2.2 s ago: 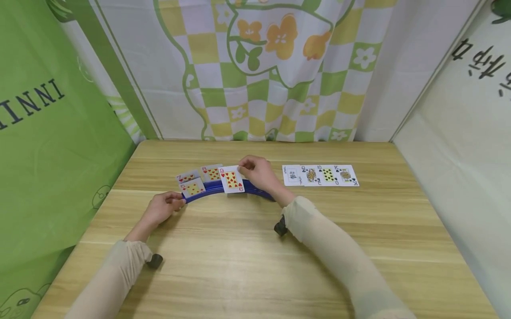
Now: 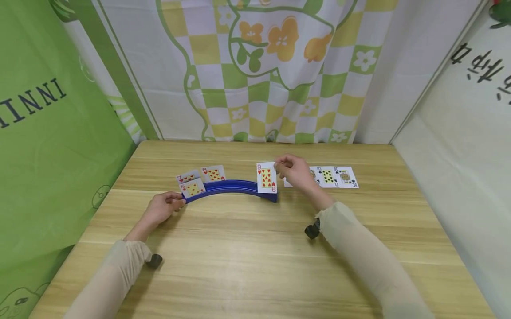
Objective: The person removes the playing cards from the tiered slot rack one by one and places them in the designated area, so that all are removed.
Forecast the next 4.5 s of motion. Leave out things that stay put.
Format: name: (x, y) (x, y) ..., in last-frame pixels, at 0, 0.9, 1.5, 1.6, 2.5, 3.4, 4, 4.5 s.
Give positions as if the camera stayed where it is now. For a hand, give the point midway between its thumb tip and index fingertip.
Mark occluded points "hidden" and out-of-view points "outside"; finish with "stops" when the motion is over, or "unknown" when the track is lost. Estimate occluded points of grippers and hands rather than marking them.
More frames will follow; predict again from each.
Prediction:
ten of hearts playing card: (267, 178) (281, 179) (290, 182) (291, 184) (293, 197) stops
right hand: (278, 164) (293, 166) (302, 169) (302, 171) (306, 184) (306, 185) (298, 180) (290, 175)

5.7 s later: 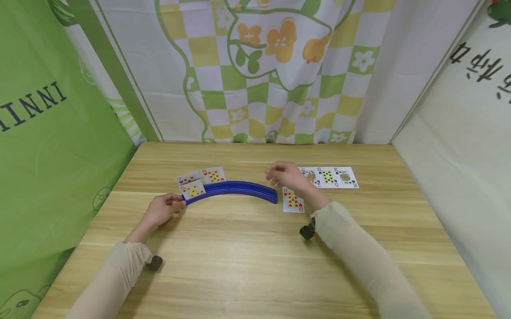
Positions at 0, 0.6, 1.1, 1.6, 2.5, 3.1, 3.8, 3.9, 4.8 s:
ten of hearts playing card: (213, 175) (213, 175) (213, 175) (213, 175) (213, 175) (214, 176) (215, 174) (217, 173) (230, 177)
right hand: (270, 172) (260, 170) (252, 172) (244, 172) (232, 171) (226, 167) (228, 168) (229, 166) (241, 166)

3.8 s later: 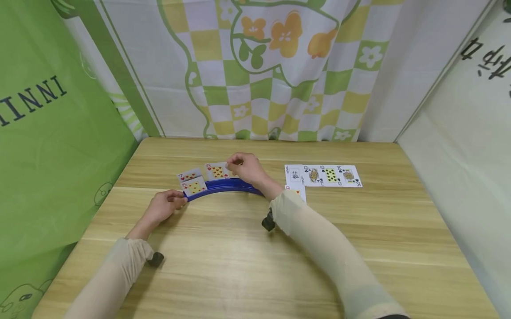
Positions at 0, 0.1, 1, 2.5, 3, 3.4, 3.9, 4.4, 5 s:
ten of hearts playing card: (217, 171) (219, 170) (232, 174) (265, 173) (275, 174) (281, 176) (292, 177) (303, 180) (314, 184)
right hand: (230, 165) (231, 164) (243, 163) (276, 161) (287, 163) (293, 164) (303, 166) (315, 169) (326, 174)

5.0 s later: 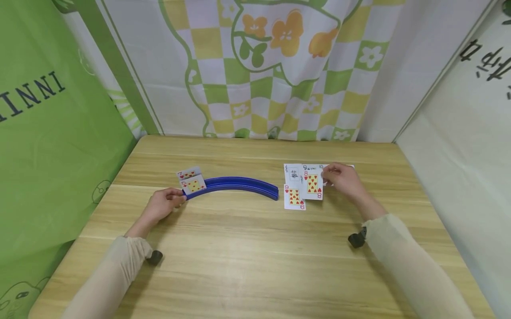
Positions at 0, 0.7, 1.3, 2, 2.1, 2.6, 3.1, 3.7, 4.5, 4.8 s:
ten of hearts playing card: (313, 183) (316, 194) stops
right hand: (325, 173) (327, 181) (329, 188) (322, 181) (321, 180) (312, 176) (301, 174) (287, 172) (267, 171) (260, 171)

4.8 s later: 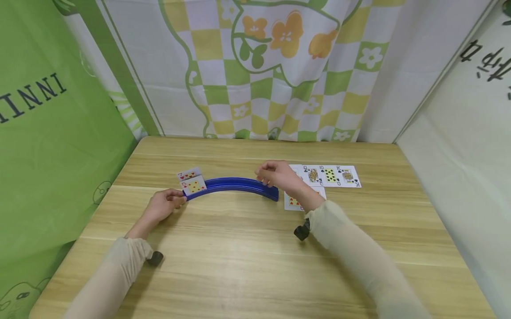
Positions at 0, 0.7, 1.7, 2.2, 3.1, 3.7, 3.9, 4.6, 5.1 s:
five of diamonds playing card: (193, 186) (193, 186) (193, 186) (193, 186) (194, 186) (194, 187) (197, 184) (211, 184) (221, 185)
right hand: (260, 172) (247, 174) (228, 177) (217, 177) (206, 177) (206, 179) (210, 176) (221, 173) (231, 171)

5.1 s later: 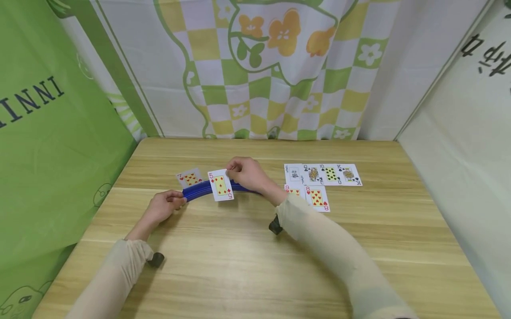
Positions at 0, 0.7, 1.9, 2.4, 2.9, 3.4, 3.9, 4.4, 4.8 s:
five of diamonds playing card: (221, 185) (238, 183) (271, 180) (284, 182) (301, 183) (317, 185) (330, 187) (339, 193) (339, 196)
right hand: (230, 172) (248, 170) (282, 167) (296, 168) (312, 169) (328, 171) (341, 173) (348, 178) (350, 184)

